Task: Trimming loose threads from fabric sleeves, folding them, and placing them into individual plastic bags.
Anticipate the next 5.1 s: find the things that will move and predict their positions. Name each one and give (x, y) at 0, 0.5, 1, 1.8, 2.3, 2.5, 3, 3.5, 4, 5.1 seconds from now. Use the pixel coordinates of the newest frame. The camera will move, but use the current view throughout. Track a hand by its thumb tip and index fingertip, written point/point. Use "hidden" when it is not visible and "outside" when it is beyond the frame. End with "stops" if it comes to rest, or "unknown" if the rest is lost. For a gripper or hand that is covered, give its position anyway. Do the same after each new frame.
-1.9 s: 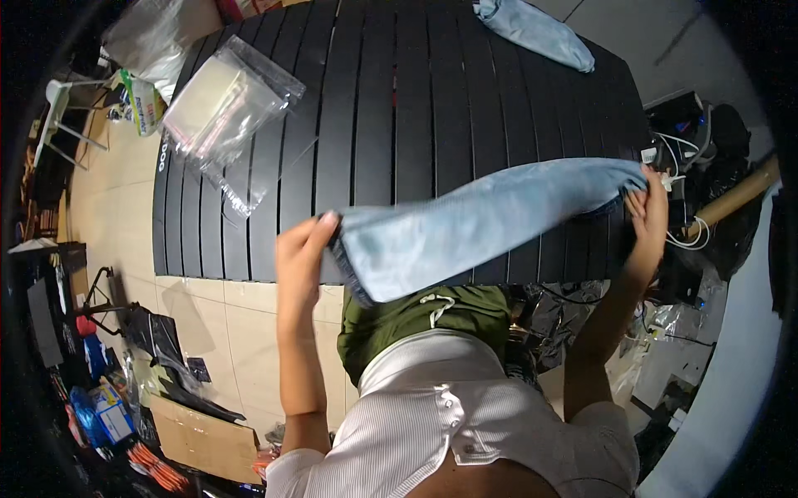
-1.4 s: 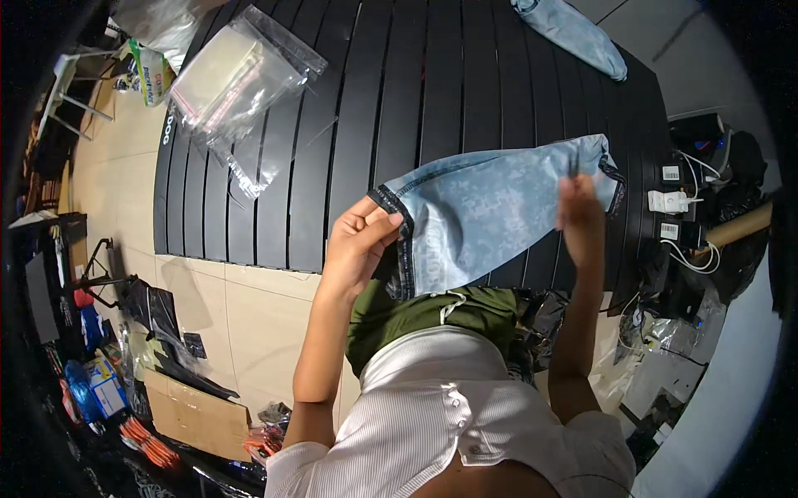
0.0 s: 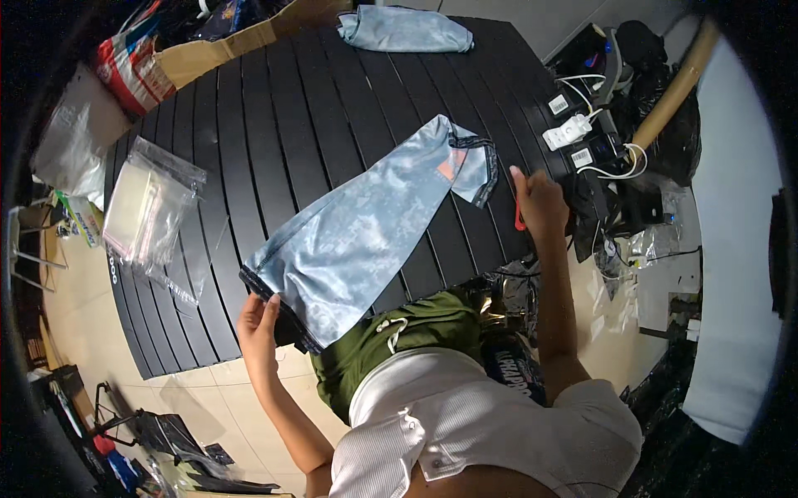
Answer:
camouflage arm sleeve with light blue lining: (368, 237) (338, 203) (284, 227) (319, 231) (343, 242) (347, 181) (290, 165) (320, 184) (320, 214) (297, 119)
left hand: (274, 295)/(275, 289) (253, 251)/(252, 236) (396, 240)/(390, 233) (484, 301)/(493, 277) (259, 195)/(252, 182) (375, 218)/(369, 200) (232, 172)/(234, 167) (147, 235)/(149, 223) (238, 276)/(211, 259) (118, 219)/(114, 176)
right hand: (512, 174)/(534, 189) (478, 181)/(486, 182) (427, 237)/(414, 230) (235, 204)/(225, 203) (304, 172)/(295, 173) (438, 228)/(428, 236) (299, 167)/(275, 180) (513, 89)/(485, 83) (439, 199)/(431, 193) (546, 89)/(536, 70)

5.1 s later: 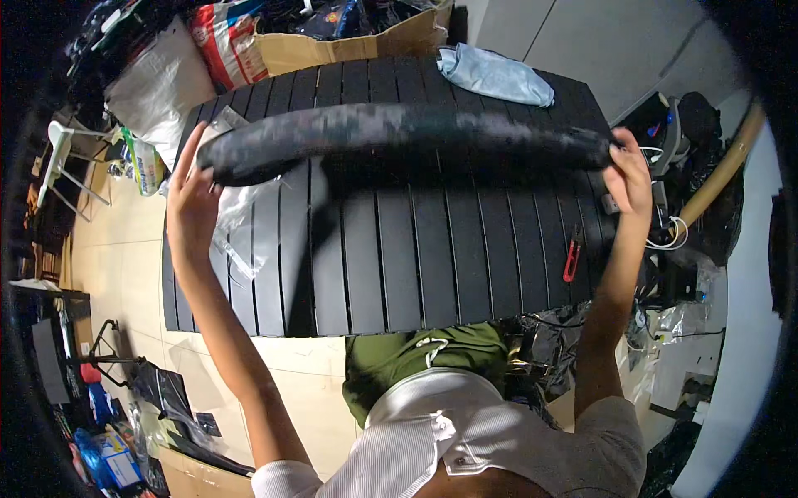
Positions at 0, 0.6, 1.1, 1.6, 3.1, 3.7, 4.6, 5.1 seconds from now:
camouflage arm sleeve with light blue lining: (405, 134) (432, 199) (431, 250) (423, 227) (407, 263) (396, 266) (369, 265) (367, 267)
red thread snips: (572, 256) (572, 256) (572, 256) (572, 256) (577, 244) (529, 258) (375, 298) (376, 300)
left hand: (202, 172)/(203, 131) (298, 226)/(283, 192) (321, 242)/(301, 234) (253, 254)/(253, 235) (295, 285)/(321, 286) (313, 292)/(321, 276) (326, 297)/(331, 323) (334, 296)/(321, 333)
right hand: (611, 153)/(605, 134) (572, 188)/(568, 172) (534, 208)/(539, 200) (583, 213)/(579, 205) (576, 248)/(593, 238) (599, 248)/(602, 246) (391, 310)/(393, 280) (397, 309)/(394, 281)

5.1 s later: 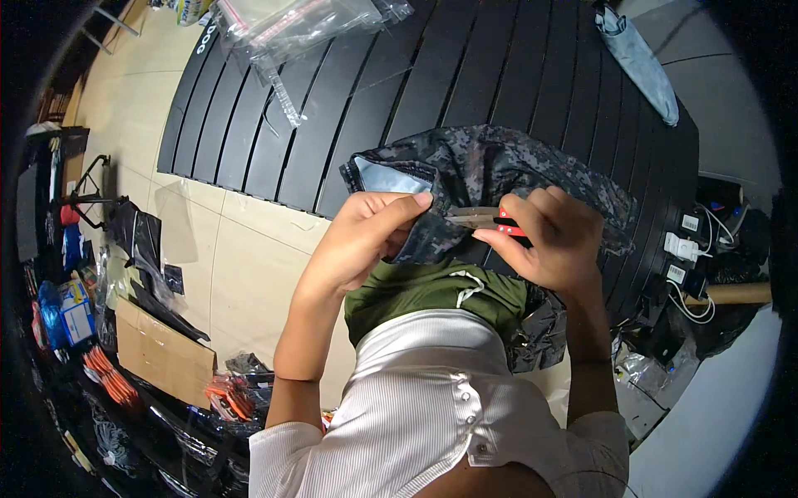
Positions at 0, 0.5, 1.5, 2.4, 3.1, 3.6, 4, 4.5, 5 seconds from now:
camouflage arm sleeve with light blue lining: (486, 174) (485, 175) (491, 179) (494, 178) (493, 180) (492, 184) (491, 190) (494, 196) (487, 199)
red thread snips: (489, 220) (486, 223) (508, 227) (491, 227) (487, 227) (517, 230) (441, 264) (429, 357) hidden
left hand: (424, 189)/(386, 229) (425, 189)/(389, 229) (428, 188)/(409, 225) (427, 195)/(409, 239) (428, 198)/(413, 241) (430, 193)/(434, 217) (427, 194)/(437, 203) (399, 184)/(407, 194) (409, 195)/(422, 194)
right hand: (484, 236)/(507, 206) (481, 237)/(504, 208) (495, 237)/(522, 207) (478, 235)/(509, 213) (477, 236)/(506, 216) (495, 242)/(526, 209) (436, 260)/(455, 257) (423, 310)/(442, 314) (466, 292)/(478, 280)

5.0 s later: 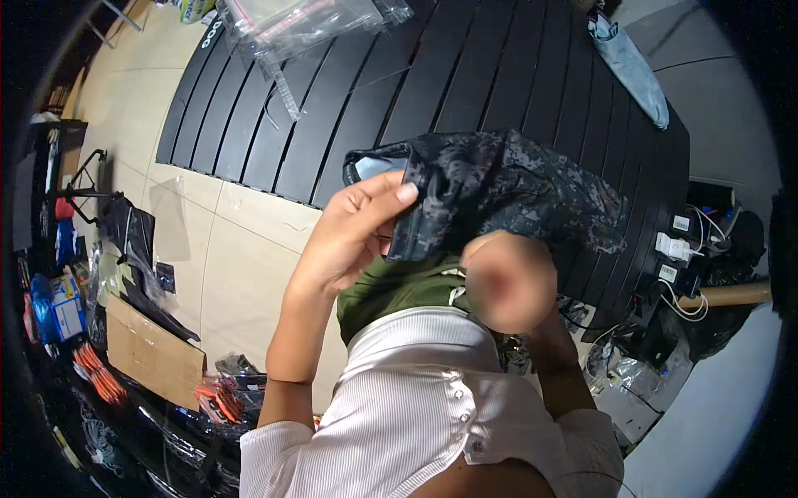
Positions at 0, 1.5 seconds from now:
left hand: (408, 183)/(420, 184) (420, 202)/(390, 245)
right hand: (462, 280)/(475, 267) (473, 250)/(498, 225)

